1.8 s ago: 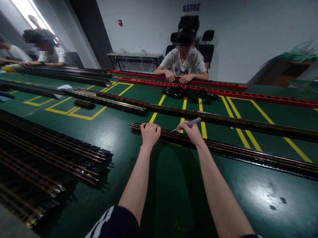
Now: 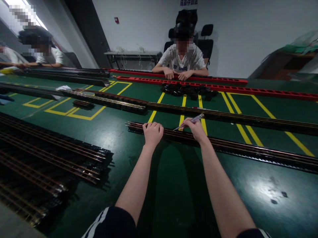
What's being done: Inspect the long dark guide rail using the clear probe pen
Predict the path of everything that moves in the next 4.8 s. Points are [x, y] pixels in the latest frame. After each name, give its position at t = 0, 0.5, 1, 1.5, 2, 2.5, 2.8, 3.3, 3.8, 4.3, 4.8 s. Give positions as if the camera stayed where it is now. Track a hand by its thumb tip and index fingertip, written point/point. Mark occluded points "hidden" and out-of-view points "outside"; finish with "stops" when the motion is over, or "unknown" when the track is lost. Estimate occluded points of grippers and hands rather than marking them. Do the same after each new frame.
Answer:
left hand: [161, 125]/[163, 129] [161, 125]/[163, 129] [161, 125]/[163, 129] [161, 125]/[163, 128] [169, 127]/[169, 129] [169, 127]/[169, 131] [168, 126]/[168, 130] [163, 125]/[165, 129] [161, 124]/[163, 129] stops

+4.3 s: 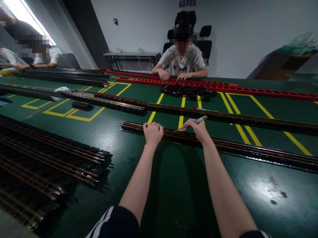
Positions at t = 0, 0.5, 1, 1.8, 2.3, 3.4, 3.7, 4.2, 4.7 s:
clear probe pen: [195, 122] [197, 122] [197, 121] [197, 123] [198, 125] [205, 126] [206, 125] stops
long dark guide rail: [219, 146] [219, 146] [219, 147] [222, 146] [227, 147] stops
left hand: [160, 125]/[162, 130] [160, 125]/[162, 129] [160, 125]/[162, 129] [171, 128]/[171, 131] stops
right hand: [185, 123]/[184, 127] [187, 122]/[186, 127] [187, 122]/[186, 127] [187, 123]/[186, 127] [187, 125]/[187, 129] [194, 125]/[194, 129] stops

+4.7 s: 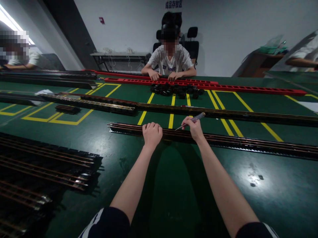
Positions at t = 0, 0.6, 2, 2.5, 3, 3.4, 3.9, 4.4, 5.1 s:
clear probe pen: [194, 120] [183, 122] [189, 121] [190, 121] [191, 120] [190, 119] [184, 120] stops
left hand: [159, 125]/[160, 129] [149, 125]/[151, 129] [160, 127]/[159, 129] [160, 127]/[160, 129] [160, 127]/[160, 129] [159, 126]/[159, 129] [155, 126]/[155, 128] [152, 126]/[152, 128] [157, 126]/[159, 129]
right hand: [184, 121]/[183, 125] [173, 122]/[172, 126] [180, 121]/[179, 126] [181, 121]/[180, 126] [181, 121]/[181, 125] [180, 120]/[180, 125] [175, 121]/[175, 125] [171, 122]/[172, 126] [174, 121]/[174, 126]

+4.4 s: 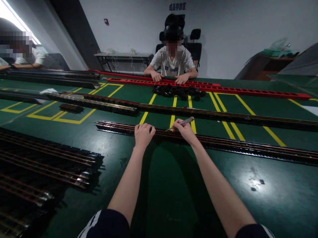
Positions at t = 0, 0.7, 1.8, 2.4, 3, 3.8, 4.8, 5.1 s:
clear probe pen: [183, 123] [185, 123] [191, 122] [193, 122] [188, 123] [185, 124] [189, 122] [192, 122]
left hand: [153, 127]/[154, 129] [159, 127]/[160, 130] [158, 127]/[160, 130] [159, 127]/[160, 130] [153, 127]/[156, 129] [157, 128]/[158, 130] [162, 128]/[162, 130] [162, 128]/[162, 130]
right hand: [173, 123]/[173, 127] [176, 123]/[175, 127] [182, 122]/[181, 127] [184, 122]/[183, 127] [178, 123]/[178, 127] [175, 124]/[175, 128] [180, 123]/[180, 127] [182, 123]/[181, 127]

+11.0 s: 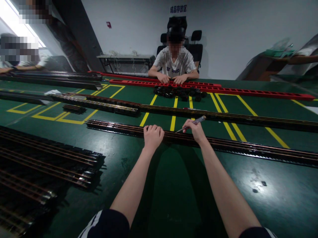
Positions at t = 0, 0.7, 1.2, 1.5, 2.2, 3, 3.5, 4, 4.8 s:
left hand: [161, 129]/[162, 131] [162, 128]/[162, 131] [171, 131]/[171, 132] [171, 130]/[170, 132] [162, 128]/[163, 131] [160, 127]/[162, 131] [160, 127]/[162, 131] [160, 127]/[162, 131] [153, 127]/[156, 130]

